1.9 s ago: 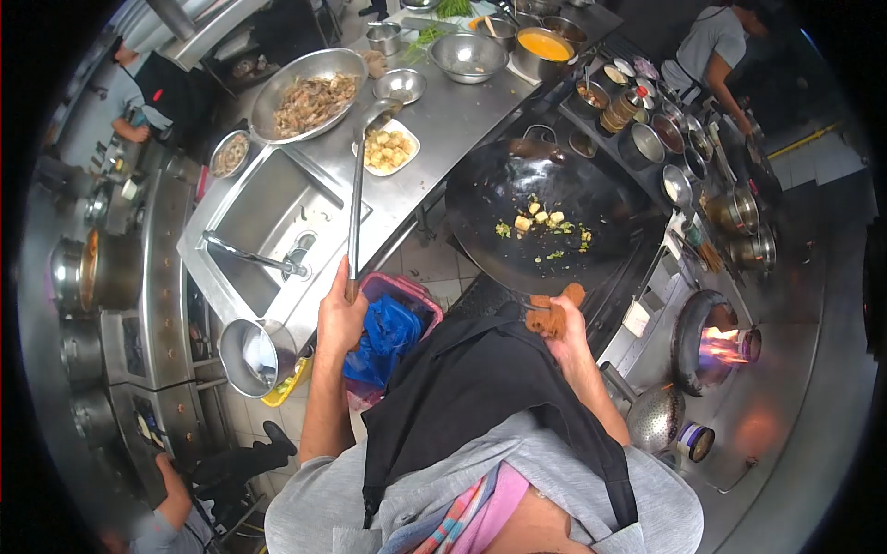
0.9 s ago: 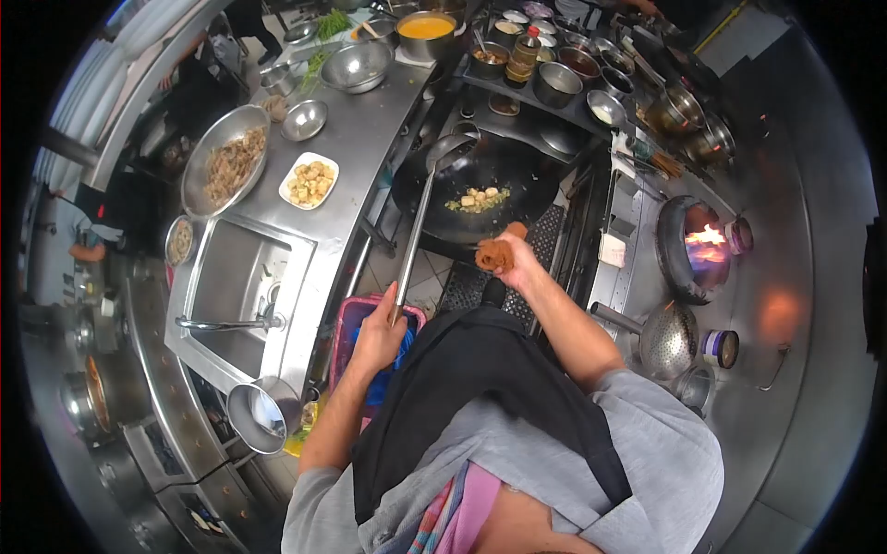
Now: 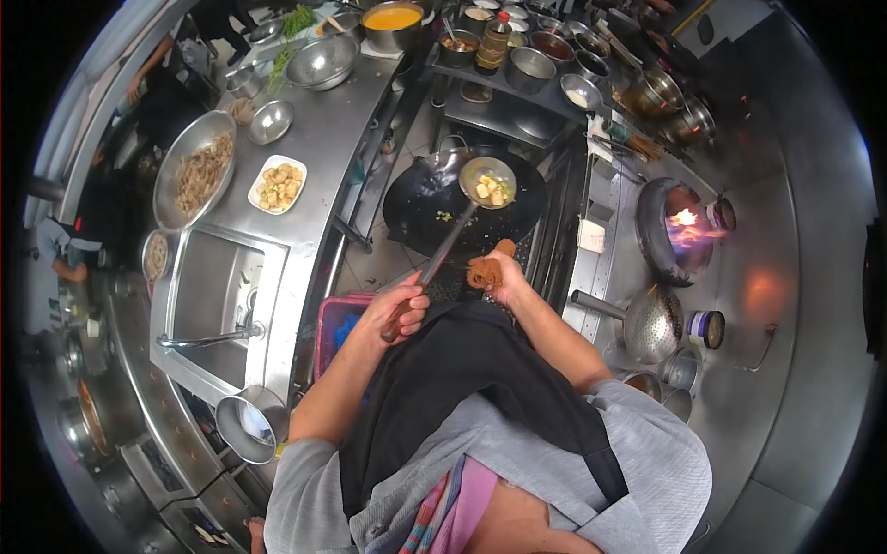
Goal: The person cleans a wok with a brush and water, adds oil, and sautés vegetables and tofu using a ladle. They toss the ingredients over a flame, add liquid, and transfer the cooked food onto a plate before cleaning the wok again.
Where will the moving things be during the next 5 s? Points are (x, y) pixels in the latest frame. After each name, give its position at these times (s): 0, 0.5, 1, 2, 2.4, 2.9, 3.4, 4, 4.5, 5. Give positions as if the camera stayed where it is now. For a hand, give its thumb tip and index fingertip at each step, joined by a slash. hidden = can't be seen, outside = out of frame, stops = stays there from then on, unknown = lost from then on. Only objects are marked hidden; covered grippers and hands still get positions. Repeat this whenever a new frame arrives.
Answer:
black wok: (450, 204) (457, 197) (480, 200) (500, 193) (587, 190) (682, 227) (693, 227) stops
long steel ladle with wooden handle: (457, 233) (464, 240) (299, 256) (260, 254) (312, 179) (569, 91) (729, 165) (728, 290) (722, 321) (697, 368)
orange cloth: (488, 269) (493, 267) (503, 270) (524, 267) (591, 265) (657, 249) (665, 216) (578, 281) (549, 320) (490, 349)
left hand: (418, 289)/(430, 270) (420, 297)/(431, 280) (318, 347)/(301, 308) (290, 344)/(265, 315) (331, 298)/(325, 275) (517, 168)/(520, 154) (670, 157)/(682, 148) (714, 262)/(721, 274) (694, 291)/(705, 295) (692, 360)/(691, 357)
right hand: (489, 253)/(476, 258) (491, 255)/(490, 255) (504, 253)/(492, 257) (528, 249)/(514, 251) (601, 253)/(589, 249) (668, 244)/(660, 234) (676, 217)/(667, 210) (596, 289)/(581, 294) (566, 333)/(551, 331) (506, 366)/(495, 359)

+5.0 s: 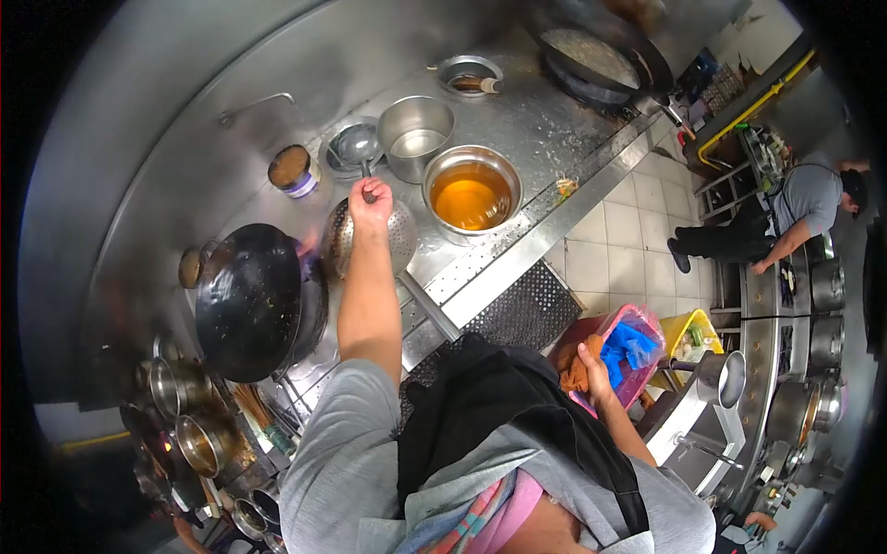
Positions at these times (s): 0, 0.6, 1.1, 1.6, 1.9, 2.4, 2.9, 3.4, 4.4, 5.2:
long steel ladle with wooden handle: (364, 166) (250, 335) (222, 433) (306, 238) (364, 173) (316, 214) (245, 400) (228, 415) (479, 227) (479, 227)
orange cloth: (578, 366) (483, 368) (463, 382) (536, 363) (583, 383) (541, 375) (450, 391) (471, 383) (446, 372) (286, 378)
bamboo wok brush with green handle: (259, 420) (259, 420) (259, 420) (259, 420) (259, 420) (259, 420) (259, 420) (259, 420) (259, 420) (210, 368)
left hand: (365, 180)/(363, 184) (262, 396)/(264, 390) (267, 484)/(249, 462) (345, 301)/(323, 277) (387, 188)/(386, 188) (305, 253)/(306, 256) (265, 449)/(263, 434) (285, 470)/(254, 449) (298, 403)/(293, 394) (208, 418)/(193, 390)
right hand: (579, 346)/(573, 349) (479, 354)/(480, 351) (450, 371)/(456, 367) (531, 349)/(526, 353) (580, 366)/(578, 365) (532, 363)/(533, 361) (437, 384)/(443, 378) (462, 374)/(462, 370) (439, 364)/(440, 359) (278, 365)/(280, 366)

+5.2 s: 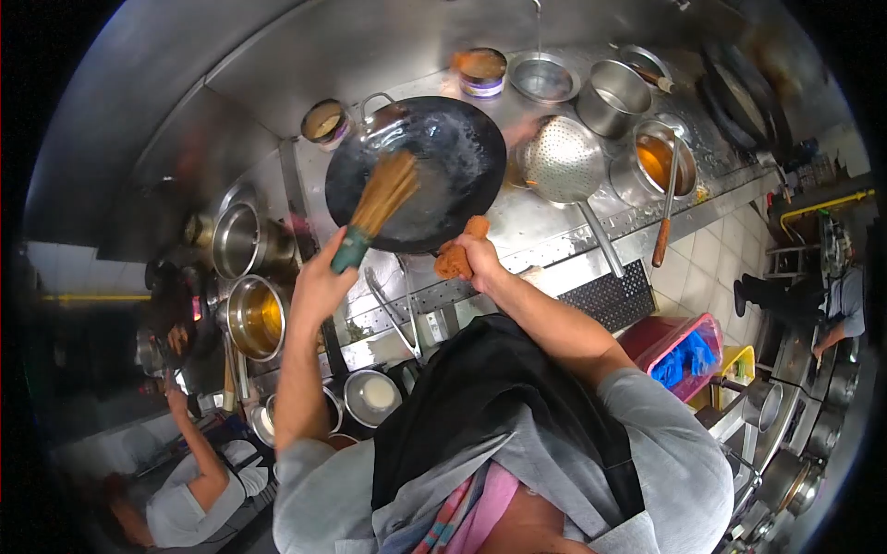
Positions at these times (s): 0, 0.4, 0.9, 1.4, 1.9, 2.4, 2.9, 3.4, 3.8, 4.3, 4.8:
black wok: (419, 173) (424, 174) (422, 174) (421, 172) (420, 172) (420, 171) (424, 173) (432, 199) (459, 217) (462, 219) (429, 219)
orange cloth: (456, 255) (457, 255) (452, 257) (450, 256) (453, 255) (453, 259) (454, 253) (463, 284) (485, 309) (506, 333) (470, 309)
bamboo wok brush with green handle: (376, 208) (426, 142) (413, 162) (395, 187) (347, 196) (446, 218) (421, 145) (402, 179) (421, 253) (489, 253) (319, 259)
left hand: (347, 269)/(337, 228) (423, 172)/(409, 155) (410, 189)/(400, 171) (390, 213)/(383, 194) (344, 219)/(345, 205) (422, 250)/(419, 222) (409, 170)/(396, 150) (389, 219)/(374, 179) (444, 288)/(418, 239) (513, 315)/(496, 262) (323, 326)/(300, 296)
right hand: (457, 237)/(452, 240) (461, 238)/(456, 242) (457, 238)/(452, 242) (455, 238)/(453, 241) (460, 235)/(455, 239) (455, 242)/(452, 245) (457, 239)/(454, 241) (479, 271)/(475, 274) (515, 297)/(507, 301) (527, 319)/(514, 325) (479, 296)/(474, 298)

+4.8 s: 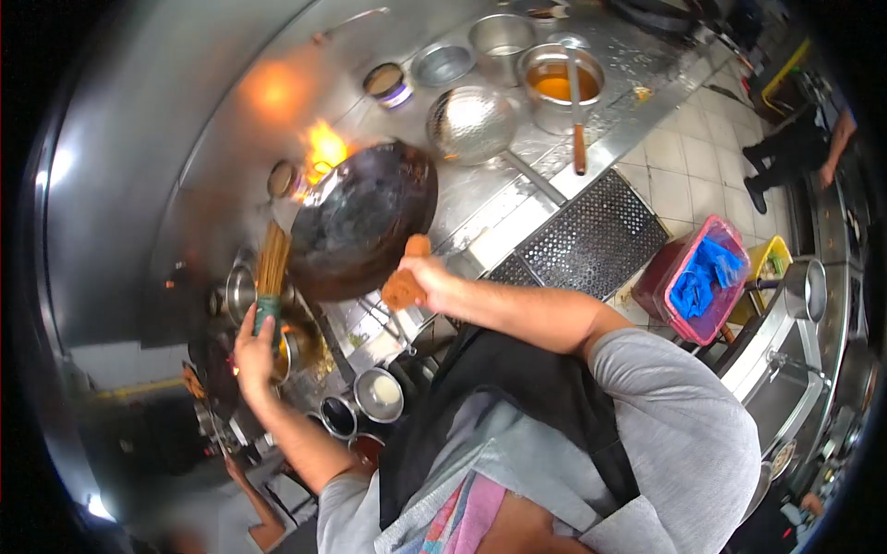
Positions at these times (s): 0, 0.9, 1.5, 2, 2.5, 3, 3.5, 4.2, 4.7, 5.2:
black wok: (360, 222) (351, 189) stops
long steel ladle with wooden handle: (575, 100) (575, 100) (575, 100) (575, 100) (575, 100) (573, 97) (491, 70) (464, 66) (449, 59) (420, 146)
orange cloth: (405, 281) (473, 254) (484, 255) stops
bamboo wok brush with green handle: (270, 277) (352, 310) stops
left hand: (271, 319)/(256, 303) (366, 326)/(353, 317) (401, 361)/(401, 353) (415, 385)/(415, 382) (412, 386)/(413, 382) (395, 285)/(389, 279) (386, 240)/(381, 236) (538, 421)/(539, 423) (386, 280)/(382, 276) (382, 239)/(378, 237)
right hand: (396, 265)/(397, 269) (452, 260)/(468, 226) (501, 233)/(488, 238) (500, 240)/(484, 243) (500, 230)/(488, 233) (588, 129)/(586, 135) (506, 108)/(504, 105) (475, 64)/(474, 66) (474, 54)/(456, 64) (461, 143)/(446, 157)

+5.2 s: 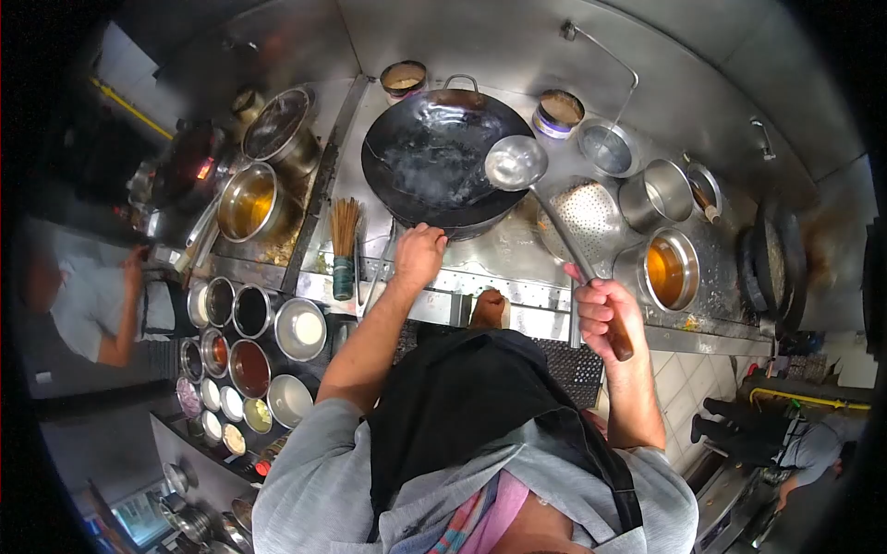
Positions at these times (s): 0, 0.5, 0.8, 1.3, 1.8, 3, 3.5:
long steel ladle with wooden handle: (559, 229) (541, 192) (572, 178) (610, 178) (590, 205) (598, 162) (612, 171)
perforated steel strainer: (582, 222) (582, 222) (586, 223) (596, 236) (598, 198) (606, 224) (606, 224)
left hand: (444, 241)/(441, 235) (536, 307)/(538, 289) (573, 247)/(568, 241) (620, 198)/(617, 199) (586, 252)/(586, 246) (598, 200)/(596, 198) (619, 185)/(617, 187)
right hand: (597, 286)/(573, 272) (539, 267)/(530, 249) (585, 298)/(590, 287) (598, 313)/(587, 307) (614, 258)/(608, 257) (588, 353)/(579, 344) (564, 440)/(562, 438)

